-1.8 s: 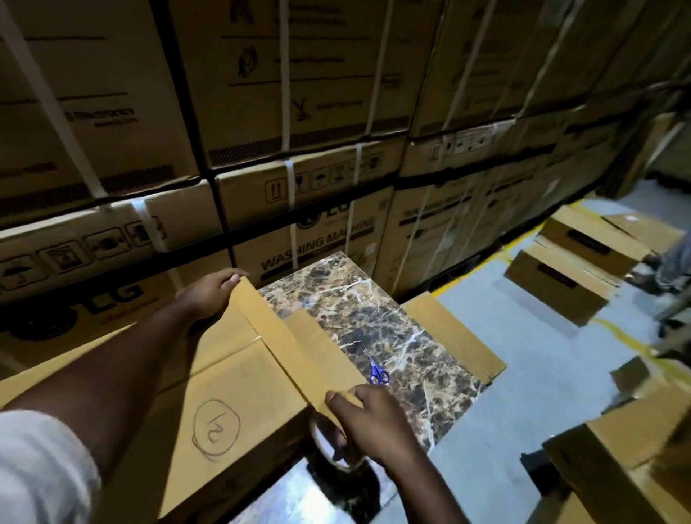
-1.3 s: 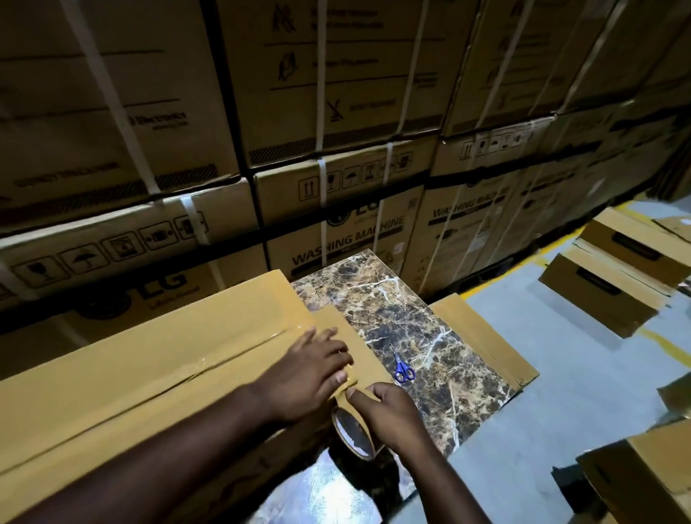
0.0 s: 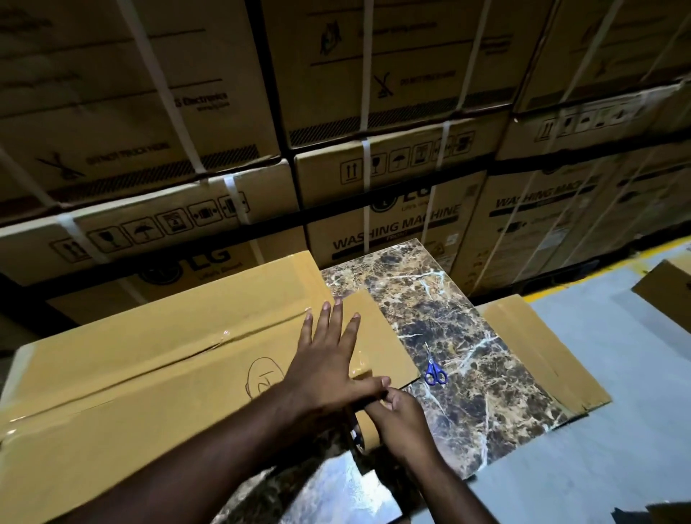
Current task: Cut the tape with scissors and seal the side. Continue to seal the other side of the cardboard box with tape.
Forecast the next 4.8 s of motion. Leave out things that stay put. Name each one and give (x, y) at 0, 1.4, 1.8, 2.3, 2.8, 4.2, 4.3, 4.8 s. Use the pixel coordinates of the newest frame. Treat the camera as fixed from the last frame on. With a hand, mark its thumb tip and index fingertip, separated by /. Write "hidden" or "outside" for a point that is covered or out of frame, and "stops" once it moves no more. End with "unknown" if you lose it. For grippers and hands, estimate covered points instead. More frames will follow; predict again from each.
brown tape roll: (365, 429) (374, 432) (378, 432) (376, 431) (376, 431) (385, 444) stops
blue-handled scissors: (433, 368) (433, 368) (433, 368) (435, 362) (435, 367) (414, 386) (417, 379) (387, 389)
left hand: (386, 379)/(359, 310) (362, 384)/(340, 324) (346, 394)/(338, 364) (358, 402)/(342, 404) (357, 404)/(348, 401) (364, 409)/(367, 413) stops
right hand: (361, 391)/(361, 408) (384, 402)/(383, 407) (371, 384)/(360, 368) (424, 388)/(427, 379) (444, 377)/(452, 375) (424, 396)/(432, 385) (430, 388)/(435, 378) (396, 396)/(404, 386)

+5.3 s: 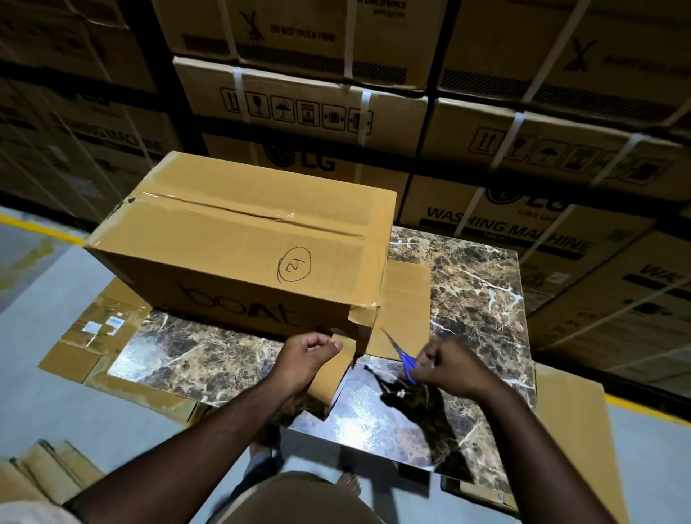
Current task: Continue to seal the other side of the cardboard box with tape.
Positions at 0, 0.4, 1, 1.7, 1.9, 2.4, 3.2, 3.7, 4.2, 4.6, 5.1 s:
brown tape roll: (331, 375) (342, 376) (333, 373) (320, 367) (318, 364) (321, 361) (275, 268) (131, 170) (116, 161) (125, 162) (119, 160)
blue-handled scissors: (405, 359) (453, 383) (444, 380) (445, 392) stops
left hand: (340, 344)/(338, 352) (351, 343)/(348, 352) (341, 340)/(337, 351) (326, 333)/(324, 343) (324, 331)/(323, 340) (326, 326)/(325, 338) (277, 229)/(276, 237) (157, 140)/(156, 150) (179, 136)/(174, 139) (187, 154)/(186, 158) (178, 134)/(188, 155)
right hand: (410, 378)/(424, 379) (452, 407)/(448, 404) (439, 382)/(435, 388) (349, 311)/(349, 278) (349, 320)/(350, 276) (346, 306)/(353, 280) (290, 253)/(296, 267) (123, 170)/(132, 171) (117, 149)/(128, 167) (128, 148)/(136, 164) (119, 147)/(129, 179)

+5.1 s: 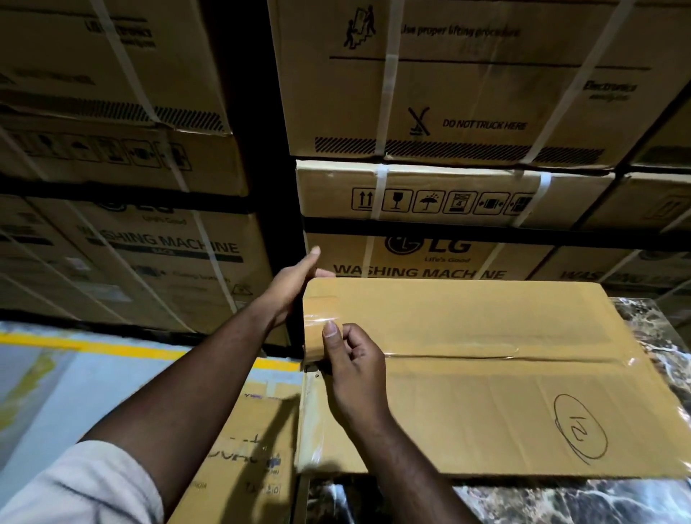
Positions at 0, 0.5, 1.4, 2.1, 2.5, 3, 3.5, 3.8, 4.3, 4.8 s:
brown tape roll: (321, 335) (317, 372) outside (305, 502) (308, 511) (306, 508) (310, 505) (312, 502) (313, 509) (313, 509)
left hand: (322, 257)/(332, 278) (327, 277)/(333, 280) (322, 358)/(301, 316) (318, 327)/(301, 305) (329, 445)/(354, 380) (319, 457)/(349, 400) (327, 465)/(354, 398) (305, 467)/(350, 401) (313, 465)/(352, 409) (388, 449)/(399, 420)
right hand: (327, 321)/(327, 353) (320, 351)/(319, 369) (290, 479)/(301, 515) (306, 460)/(315, 506) (300, 506)/(293, 501) (305, 483)/(301, 504) (309, 485)/(302, 487) (313, 478)/(306, 485) (334, 475)/(339, 468) (420, 468)/(417, 460)

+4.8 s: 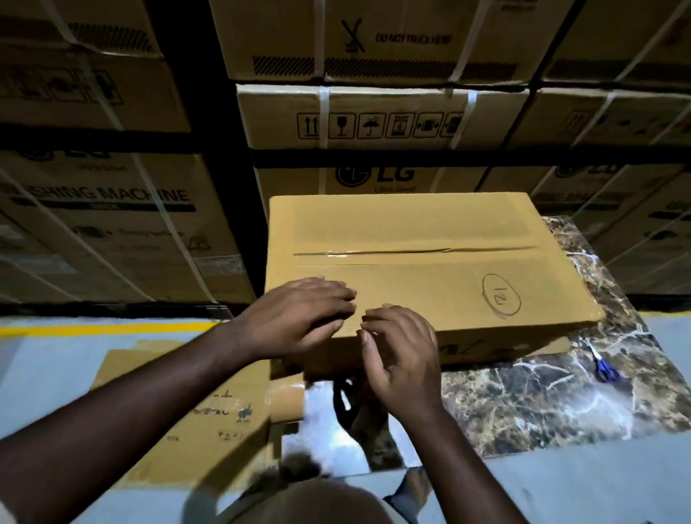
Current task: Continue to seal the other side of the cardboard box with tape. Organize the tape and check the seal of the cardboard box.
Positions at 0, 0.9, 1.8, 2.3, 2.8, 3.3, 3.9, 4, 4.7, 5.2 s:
brown tape roll: (286, 400) (286, 400) (286, 400) (286, 400) (290, 395) (290, 400) (287, 402) (283, 404) (413, 420) (581, 392)
blue-handled scissors: (602, 366) (596, 354) (601, 378) (497, 376) (339, 381) (314, 381) (299, 388) (298, 388) (502, 399) (597, 380)
left hand: (343, 323)/(352, 304) (570, 289)/(540, 253) (552, 290)/(539, 268) (501, 355)/(501, 359) (285, 349)/(286, 354) (277, 372)/(277, 375) (275, 378)/(278, 377) (274, 379)/(277, 378) (433, 388)/(429, 394) (612, 361)/(602, 370)
right hand: (370, 333)/(368, 328) (604, 378)/(598, 378) (602, 397)/(611, 400) (501, 390)/(506, 376) (346, 399)/(366, 399) (314, 392)/(327, 401) (306, 400)/(317, 416) (304, 398)/(318, 415) (514, 421)/(524, 429) (601, 392)/(620, 400)

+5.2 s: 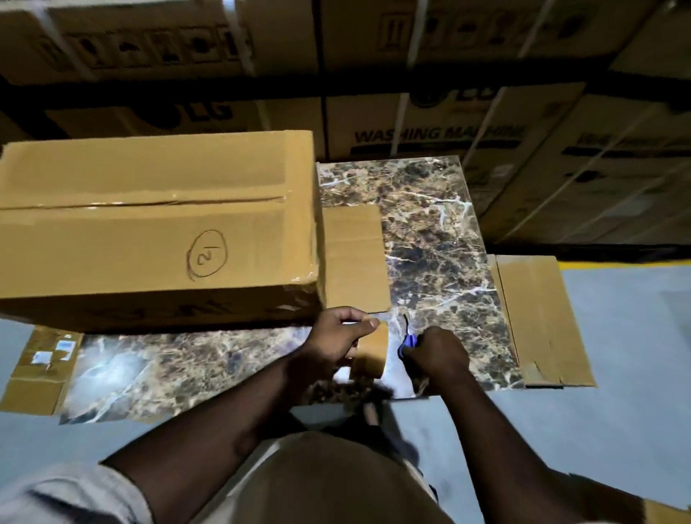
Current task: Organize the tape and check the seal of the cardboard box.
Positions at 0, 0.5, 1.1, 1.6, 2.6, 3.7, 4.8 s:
brown tape roll: (369, 350) (404, 324) (445, 310) (446, 298) (452, 305) stops
left hand: (376, 321)/(368, 330) (404, 296)/(398, 296) (447, 281)/(447, 283) (437, 277)/(411, 259) (420, 275)/(426, 269) outside outside
right hand: (401, 351)/(422, 359) (435, 314)/(435, 331) (461, 300)/(468, 323) (457, 285)/(467, 310) (454, 267)/(450, 259) outside outside/(12, 199)

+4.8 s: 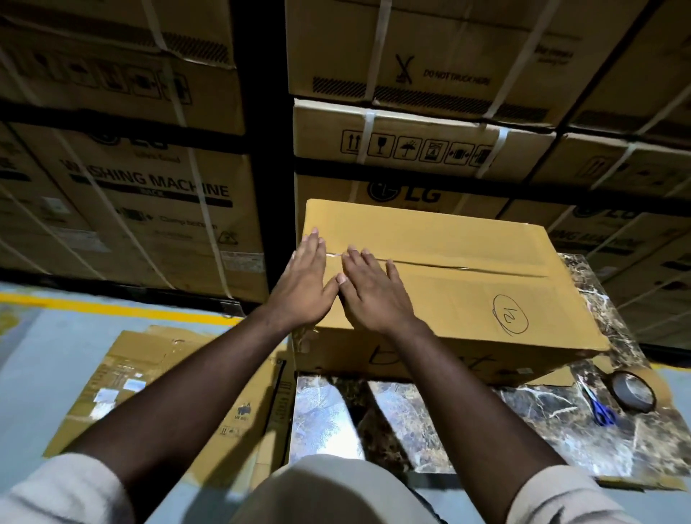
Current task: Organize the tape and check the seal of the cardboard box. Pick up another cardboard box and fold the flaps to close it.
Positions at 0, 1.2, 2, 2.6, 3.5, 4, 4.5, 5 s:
brown boAt cardboard box: (443, 286) (443, 286) (410, 295) (412, 297) (424, 274) (420, 281) (435, 292) (445, 304)
left hand: (339, 272)/(321, 237) (356, 229)/(347, 207) (362, 221)/(319, 200) (328, 184)/(293, 211) (297, 302)/(276, 290) (329, 368)/(309, 347) (281, 288)/(275, 292) (386, 312)/(345, 306)
right hand: (341, 276)/(348, 249) (359, 268)/(371, 241) (514, 229)/(535, 220) (549, 214)/(555, 241) (568, 320)/(597, 309) (513, 372)/(546, 362) (464, 275)/(473, 260) (533, 339)/(529, 340)

